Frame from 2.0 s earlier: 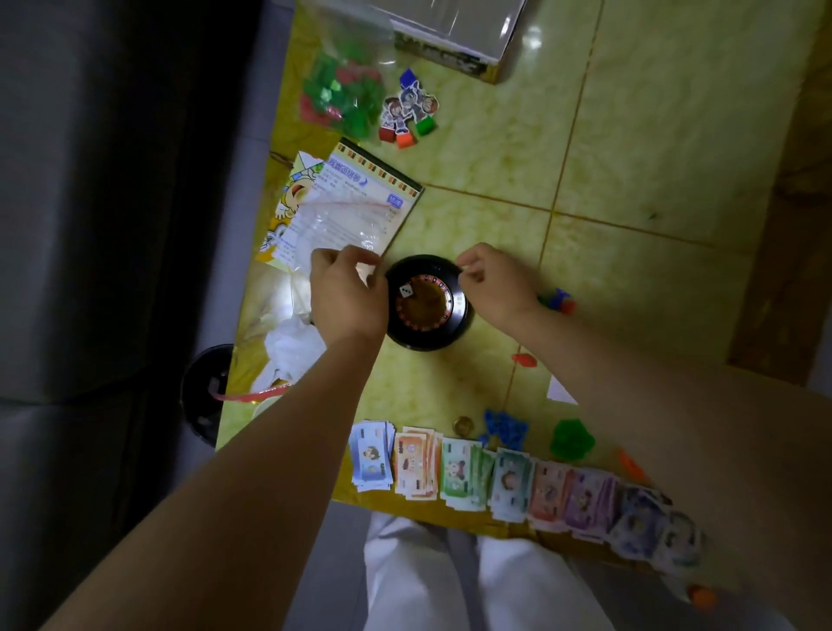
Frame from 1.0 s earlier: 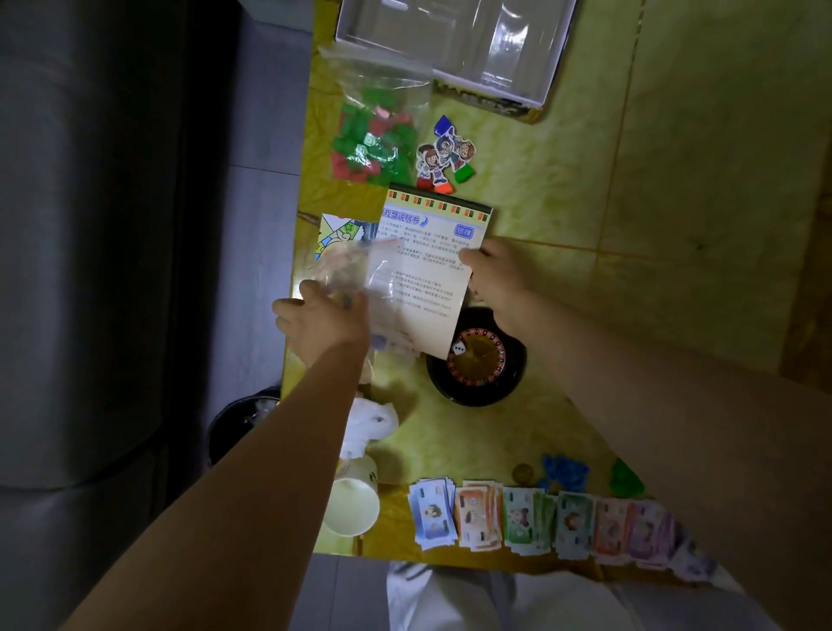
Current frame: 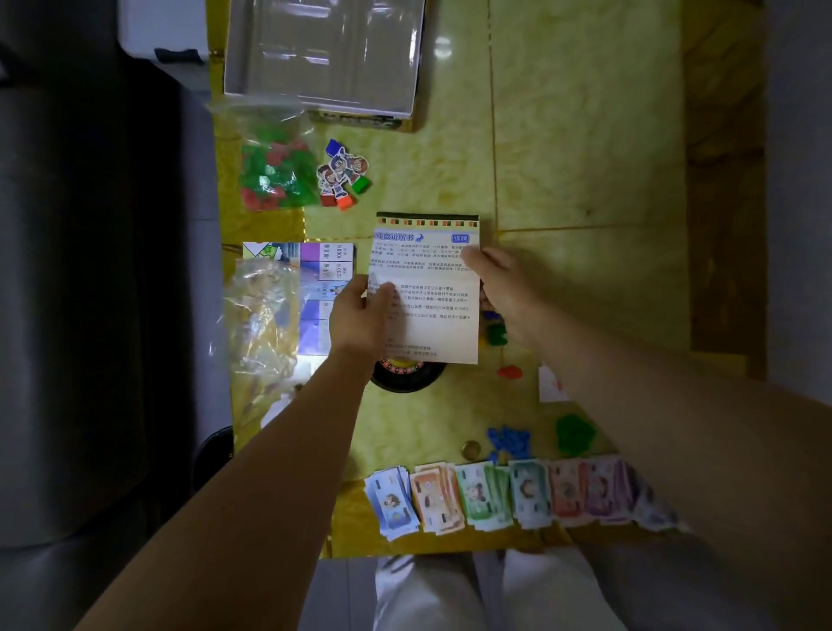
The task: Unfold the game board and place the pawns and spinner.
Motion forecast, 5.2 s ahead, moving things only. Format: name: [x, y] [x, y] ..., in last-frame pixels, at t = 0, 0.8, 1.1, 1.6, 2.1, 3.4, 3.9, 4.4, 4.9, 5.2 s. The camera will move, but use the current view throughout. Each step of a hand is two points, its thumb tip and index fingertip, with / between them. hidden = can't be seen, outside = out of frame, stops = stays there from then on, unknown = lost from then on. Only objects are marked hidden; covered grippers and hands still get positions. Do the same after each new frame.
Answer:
white instruction sheet: [424, 288] [445, 248] [463, 242] [479, 243] [539, 222] [377, 249] [302, 277] [304, 282] [294, 278] [292, 283]
empty clear plastic bag: [261, 319] [261, 319] [261, 319] [261, 319] [261, 319] [266, 293] [242, 317] [245, 303] [273, 330] [267, 329]
colorful folding game board: [302, 297] [302, 297] [302, 297] [302, 297] [302, 297] [302, 297] [302, 297] [338, 346] [345, 278] [389, 256]
left hand: [387, 283]/[389, 289] [408, 247]/[399, 251] [420, 250]/[422, 255] [447, 250]/[453, 247] [478, 236]/[499, 252] [284, 309]/[229, 297] [294, 310]/[280, 320] [289, 320]/[270, 325] [287, 314]/[273, 325] [274, 323]/[257, 330]
right hand: [466, 252]/[458, 258] [469, 241]/[469, 236] [485, 230]/[503, 220] [513, 251]/[519, 252] [576, 236]/[582, 235] [426, 265]/[415, 250] [351, 279]/[333, 280] [352, 268]/[334, 263] [344, 248]/[336, 258] [430, 221]/[419, 226]

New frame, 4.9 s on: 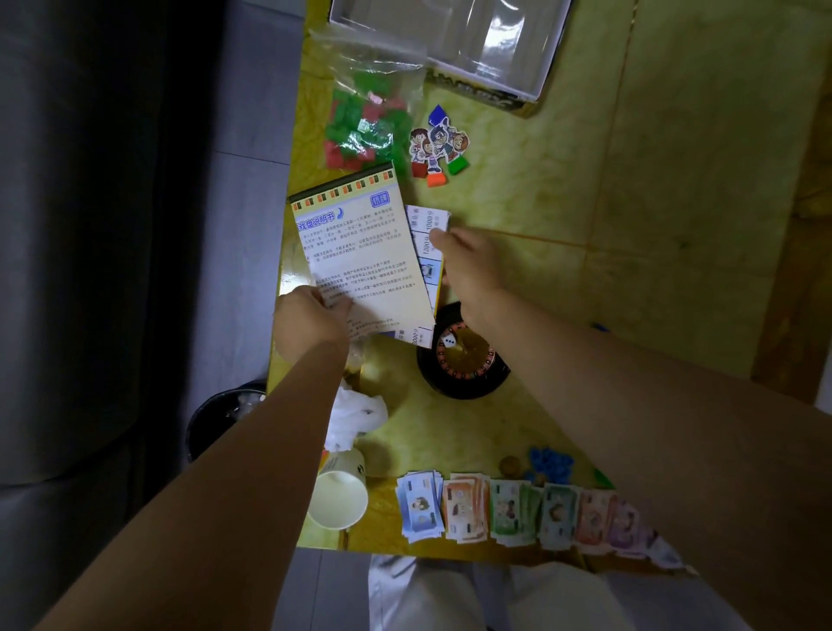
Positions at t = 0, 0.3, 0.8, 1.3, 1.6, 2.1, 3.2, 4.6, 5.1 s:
empty clear plastic bag: [325, 306] [319, 303] [326, 335] [350, 331] [350, 331] [350, 331] [350, 331] [350, 331] hidden
colorful folding game board: [422, 267] [480, 254] [543, 288] [594, 289] [627, 291] [689, 303] [756, 282] outside outside
left hand: [348, 292]/[329, 301] [334, 301]/[311, 304] [400, 295]/[378, 282] [569, 308]/[553, 305] [609, 319]/[609, 328] [664, 336]/[661, 343] [752, 274]/[747, 249] outside outside
right hand: [436, 236]/[424, 245] [541, 228]/[526, 230] [621, 287]/[614, 289] [670, 310]/[684, 293] [680, 325]/[679, 300] [725, 320]/[728, 320] outside outside outside

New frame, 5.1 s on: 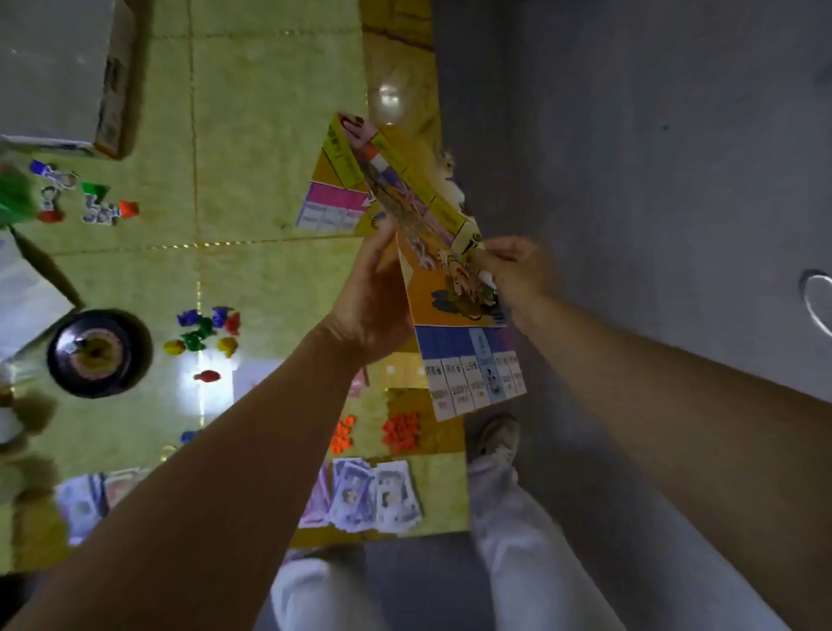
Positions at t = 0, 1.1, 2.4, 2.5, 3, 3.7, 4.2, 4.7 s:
colorful folding game board: [429, 260] [506, 221] outside outside [339, 76] [309, 92] [325, 98] [312, 105]
left hand: [401, 225]/[459, 239] [457, 244]/[435, 242] [275, 55]/[248, 68] [279, 61]/[260, 77] [377, 66]/[367, 99] [333, 58]/[354, 63] [304, 62]/[342, 48] [379, 54]/[395, 70]
right hand: [469, 254]/[477, 248] [553, 199]/[556, 186] outside outside [375, 13]/[381, 33] [405, 69]/[431, 107] [433, 82]/[438, 77] [378, 58]/[397, 116]

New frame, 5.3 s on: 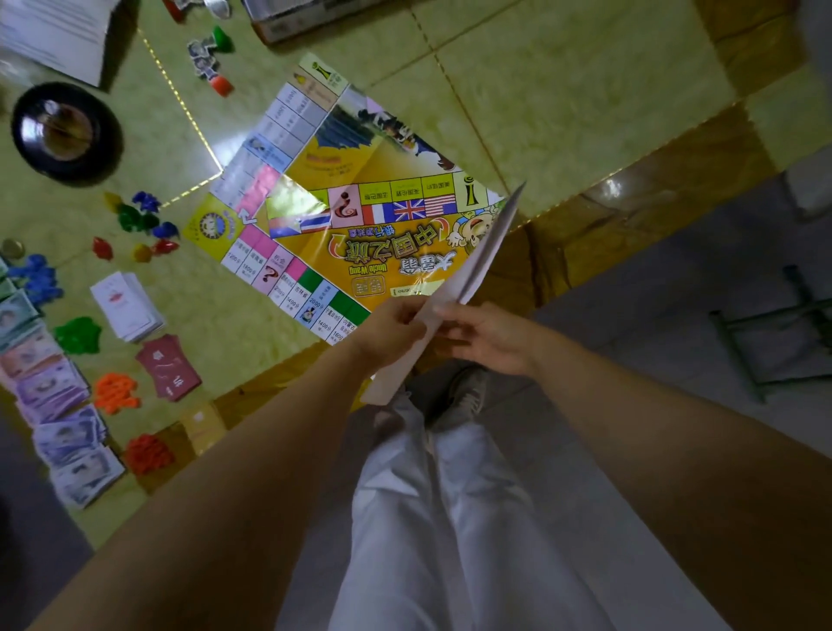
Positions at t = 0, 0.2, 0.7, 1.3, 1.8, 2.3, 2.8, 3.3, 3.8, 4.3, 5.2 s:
colorful folding game board: [364, 228] [361, 225] [375, 222] [370, 237] [394, 203] [457, 179] [449, 215] [428, 213] [422, 207] [406, 194] [399, 185]
left hand: [417, 330]/[445, 315] [406, 310]/[432, 298] [428, 310]/[447, 300] [456, 336]/[456, 341] [403, 312]/[451, 263] [416, 301]/[470, 247] [441, 366]/[438, 323] [451, 331]/[450, 270] [410, 301]/[415, 247] [385, 283]/[377, 220] [361, 313]/[343, 292]
right hand: [434, 313]/[427, 311] [447, 312]/[438, 311] [477, 256]/[441, 283] [472, 303]/[460, 307] [537, 243]/[524, 229] [646, 202]/[649, 177] [673, 245]/[655, 240] [633, 256]/[625, 236] [497, 259]/[506, 220] [471, 246]/[477, 205] [428, 245]/[415, 219]

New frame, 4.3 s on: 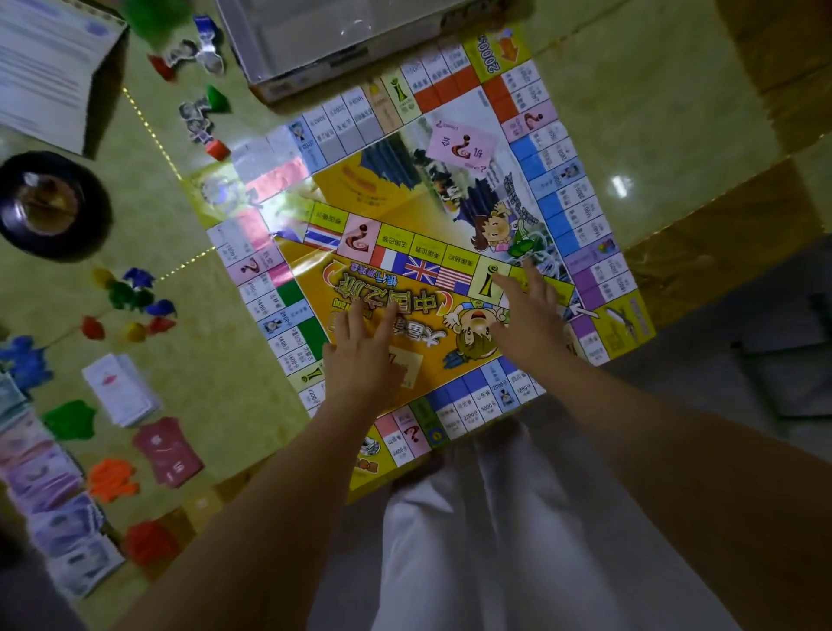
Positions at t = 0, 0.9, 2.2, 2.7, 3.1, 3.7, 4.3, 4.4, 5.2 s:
open game box with plastic insert: [351, 32] [351, 32] [351, 32] outside outside outside stops
character pawn with blue base: [208, 43] [208, 43] [208, 43] [208, 43] [208, 43] [207, 36] [201, 22] [178, 19] [169, 127]
character pawn with green base: [205, 104] [205, 104] [205, 104] [205, 104] [213, 102] [205, 106] [199, 97] [179, 103] [164, 142]
character pawn with orange base: [208, 139] [208, 139] [208, 139] [208, 139] hidden hidden hidden hidden [137, 148]
left hand: [399, 362]/[390, 294] [374, 400]/[355, 373] [163, 323]/[178, 320] [192, 141]/[180, 110] [221, 130]/[205, 89] [175, 138]/[171, 102] [174, 94]/[172, 98] [159, 96]/[156, 105] [148, 122]/[146, 142]
right hand: [492, 320]/[497, 272] [447, 327]/[432, 296] [215, 256]/[213, 254] [252, 86]/[270, 61] [296, 44]/[315, 22] [204, 50]/[240, 41] [212, 40]/[218, 44] [194, 37]/[204, 38] [171, 80]/[184, 82]

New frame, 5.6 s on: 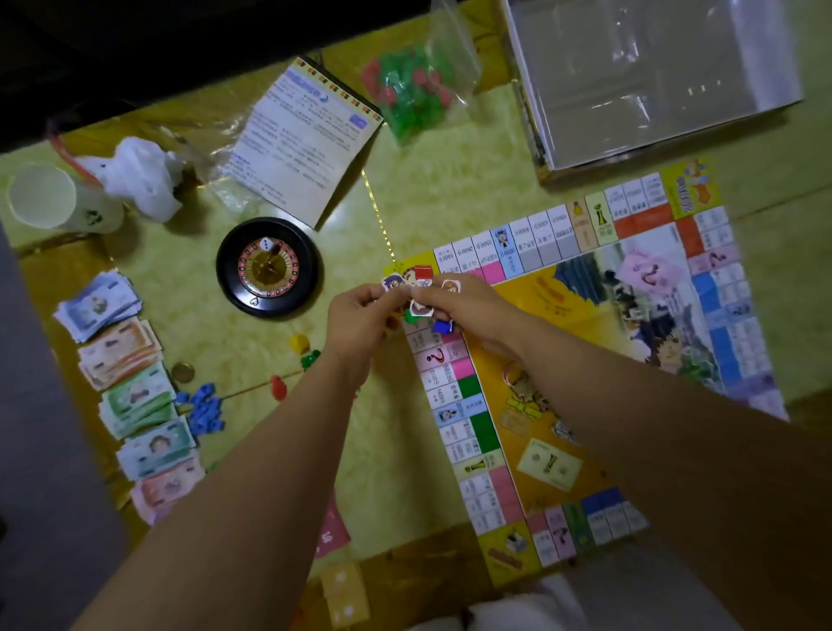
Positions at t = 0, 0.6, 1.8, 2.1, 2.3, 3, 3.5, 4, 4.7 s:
character pawn with blue base: [446, 307] [564, 405] [715, 207] stops
character pawn with red base: [421, 289] [542, 364] [669, 248] [682, 240] [728, 239] [733, 202] [743, 202] [702, 185] [693, 192]
character pawn with green base: [402, 299] [512, 374] [642, 270] [652, 262] [696, 260] [668, 221] [676, 218] [660, 197] [668, 222]
character pawn with orange base: hidden hidden hidden hidden hidden hidden [660, 232] [641, 211] [641, 222]
left hand: [404, 290]/[399, 305] [535, 385]/[520, 397] [675, 259]/[660, 276] [685, 255]/[674, 270] [724, 255]/[720, 275] [680, 215]/[677, 231] [686, 218]/[694, 228] [668, 194]/[674, 199] [673, 211]/[677, 215]
right hand: [411, 290]/[427, 305] [536, 368]/[531, 375] [695, 213]/[684, 199] [714, 234]/[717, 200] [712, 255]/[710, 250] [711, 212]/[735, 211] [732, 197]/[738, 203] [688, 171]/[691, 185] [719, 189]/[724, 200]

